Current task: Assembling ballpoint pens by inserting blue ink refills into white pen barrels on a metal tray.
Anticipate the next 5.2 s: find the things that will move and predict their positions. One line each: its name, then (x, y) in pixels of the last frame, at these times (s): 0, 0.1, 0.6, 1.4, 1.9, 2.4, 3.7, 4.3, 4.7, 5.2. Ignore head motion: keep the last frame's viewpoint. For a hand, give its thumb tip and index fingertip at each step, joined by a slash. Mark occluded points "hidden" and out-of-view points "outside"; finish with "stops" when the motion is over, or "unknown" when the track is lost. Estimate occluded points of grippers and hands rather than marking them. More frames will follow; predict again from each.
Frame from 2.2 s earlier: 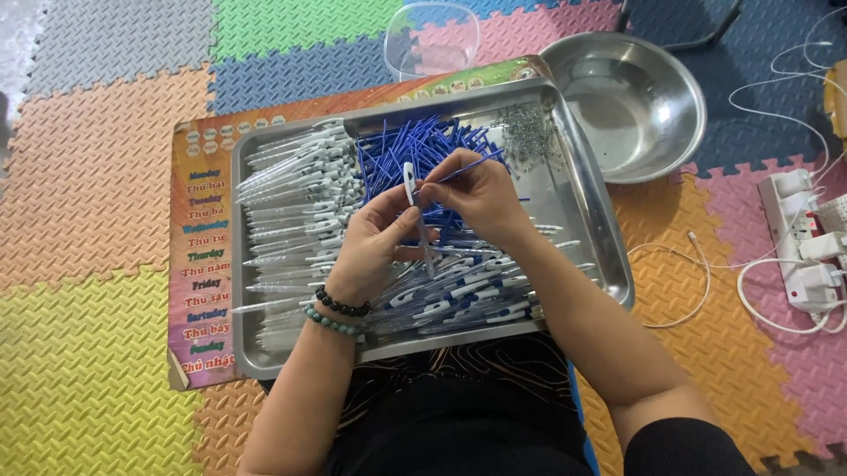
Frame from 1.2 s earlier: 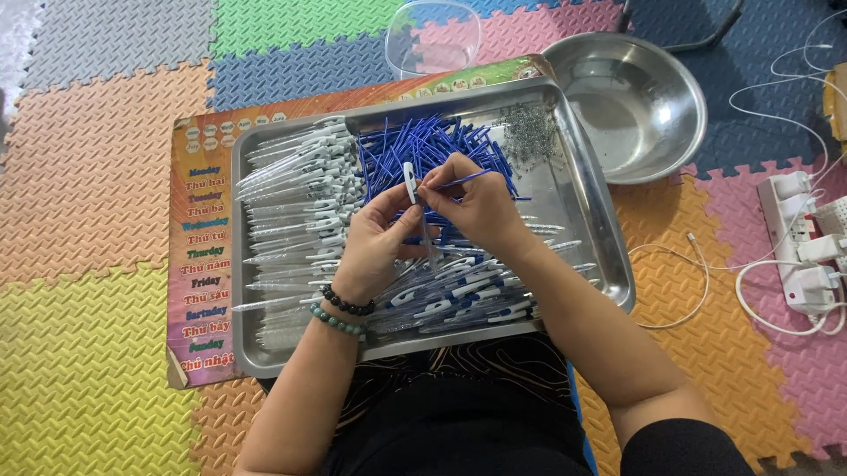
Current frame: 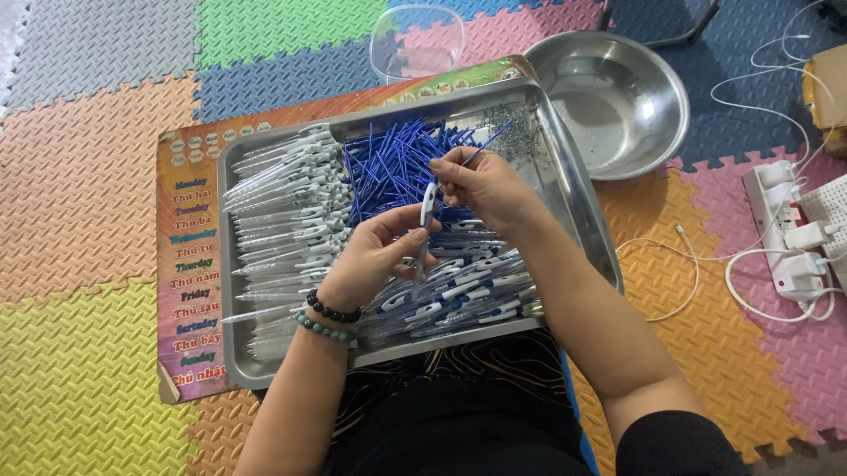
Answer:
blue ink refill: (482, 148) (486, 144) (483, 150) (489, 161) (486, 155) (496, 152) (492, 148) (494, 151) stops

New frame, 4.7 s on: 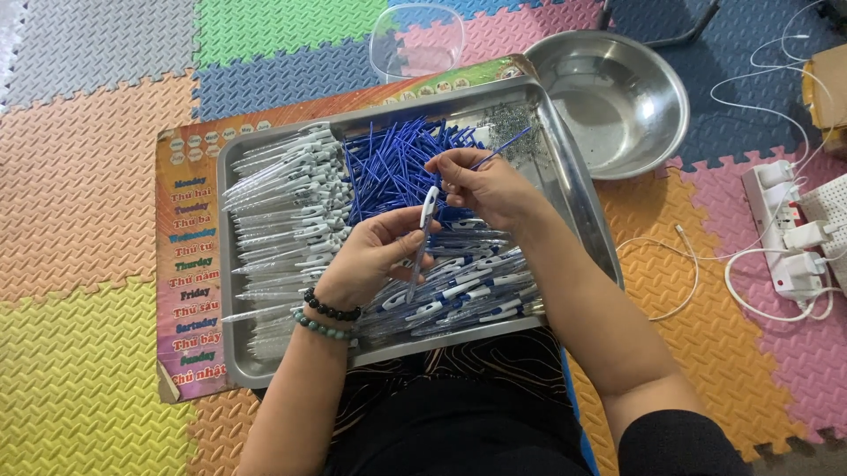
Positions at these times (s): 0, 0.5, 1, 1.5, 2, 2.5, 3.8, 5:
clear pen barrel with white clip: (423, 235) (424, 237) (423, 249) (400, 235) (357, 227) (356, 227) hidden hidden
blue ink refill: (429, 212) (429, 219) (428, 240) (404, 223) (396, 201) (411, 190) hidden hidden
left hand: (421, 233)/(428, 209) (424, 237)/(428, 210) (425, 248)/(432, 220) (399, 218)/(402, 185) (368, 201)/(383, 191) (365, 204)/(381, 192) (304, 301)/(313, 280) (399, 203)/(404, 184)
right hand: (437, 156)/(434, 170) (433, 161)/(448, 177) (450, 131)/(473, 156) (430, 154)/(424, 150) (425, 164)/(419, 182) (432, 162)/(419, 170) (439, 182)/(436, 176) (431, 166)/(425, 160)

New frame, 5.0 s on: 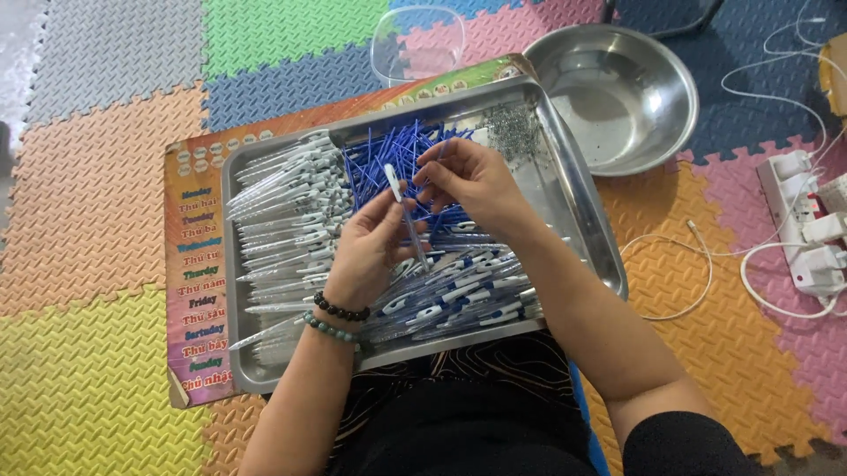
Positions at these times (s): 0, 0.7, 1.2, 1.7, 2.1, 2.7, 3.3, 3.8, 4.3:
clear pen barrel with white clip: (406, 216) (406, 213) (408, 214) (405, 216) (403, 217) (423, 234) stops
blue ink refill: (441, 165) (438, 172) (441, 178) (428, 207) hidden hidden hidden hidden hidden
left hand: (396, 204)/(402, 185) (406, 219)/(409, 189) (407, 220)/(408, 189) (406, 218)/(404, 189) (401, 218)/(404, 189) (422, 239)/(428, 209) stops
right hand: (426, 166)/(421, 160) (408, 195)/(411, 186) (409, 202)/(410, 191) (408, 208)/(407, 206) (413, 204)/(435, 154) (422, 166)/(431, 181) (426, 159)/(433, 172) (434, 164)/(427, 167) (433, 162)/(431, 163)

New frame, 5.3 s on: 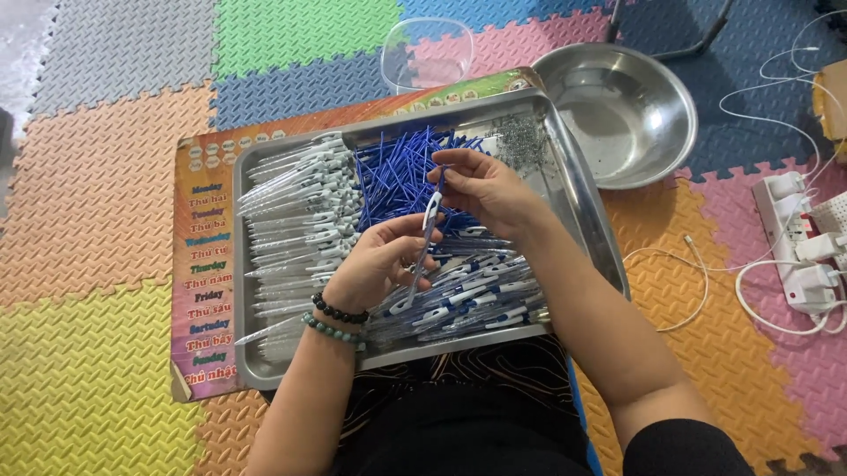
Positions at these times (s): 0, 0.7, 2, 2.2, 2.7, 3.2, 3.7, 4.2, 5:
blue ink refill: (435, 202) (428, 219) stops
right hand: (445, 171)/(435, 155) (438, 180)/(435, 165) (435, 178)/(430, 169) (436, 180)/(435, 174) (440, 176)/(432, 166) (436, 177)/(438, 173) (439, 177)/(437, 170) (438, 182)/(431, 164) (435, 180)/(437, 176)

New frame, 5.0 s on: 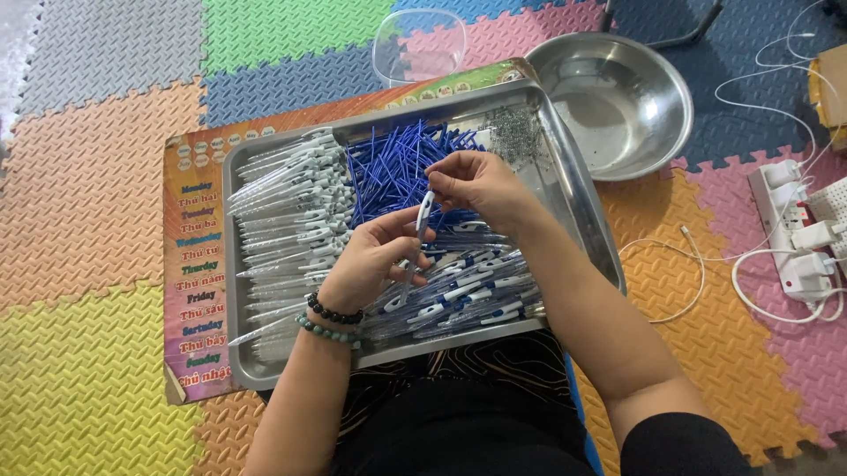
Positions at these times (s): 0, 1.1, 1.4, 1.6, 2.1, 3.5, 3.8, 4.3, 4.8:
clear pen barrel with white clip: (418, 238) (418, 238) (417, 238) (416, 238) (414, 239) (400, 240) (381, 220) (370, 233) (366, 228)
blue ink refill: (423, 216) (422, 216) (422, 215) (422, 215) (420, 214) (406, 222) (400, 207) (408, 205) (417, 186)
left hand: (416, 243)/(424, 206) (417, 244)/(424, 205) (414, 244)/(421, 205) (414, 244)/(421, 205) (414, 241)/(421, 203) (400, 222)/(406, 192) (380, 204)/(394, 194) (376, 208)/(389, 200) (369, 206)/(381, 199)
right hand: (430, 177)/(431, 173) (438, 171)/(433, 155) (433, 175)/(433, 160) (434, 177)/(433, 163) (434, 175)/(430, 158) (439, 156)/(423, 150) (419, 190)/(404, 187) (429, 175)/(418, 172) (432, 169)/(413, 172)

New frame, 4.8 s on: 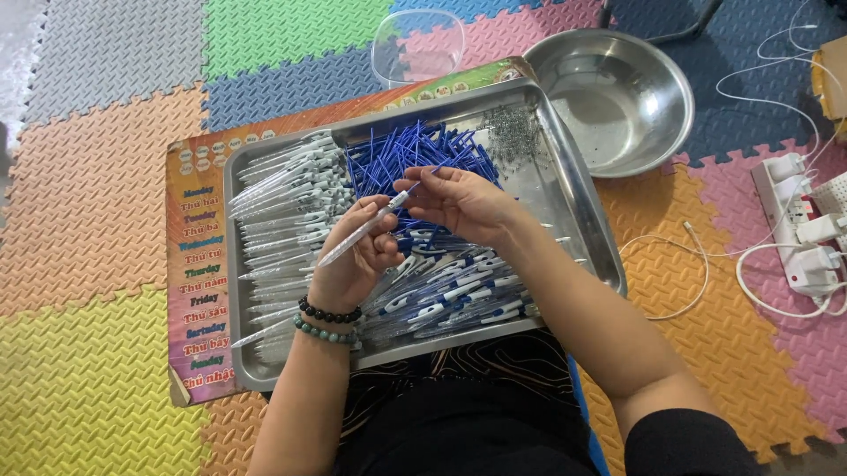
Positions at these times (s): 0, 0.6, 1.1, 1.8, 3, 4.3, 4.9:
clear pen barrel with white clip: (365, 227) (356, 230) (278, 254) hidden hidden hidden hidden
blue ink refill: (416, 185) (480, 133) (544, 94) (499, 122) (460, 138) (433, 188) (432, 167)
left hand: (368, 206)/(380, 199) (361, 201)/(372, 193) (284, 261)/(281, 243) (382, 263)/(380, 259) (408, 219)/(401, 188) (402, 214)/(390, 181) (393, 214)/(387, 185)
right hand: (430, 168)/(411, 170) (489, 122)/(477, 127) (529, 99)/(527, 105) (497, 106)/(493, 120) (434, 157)/(437, 155) (404, 204)/(413, 196) (408, 189)/(415, 159)

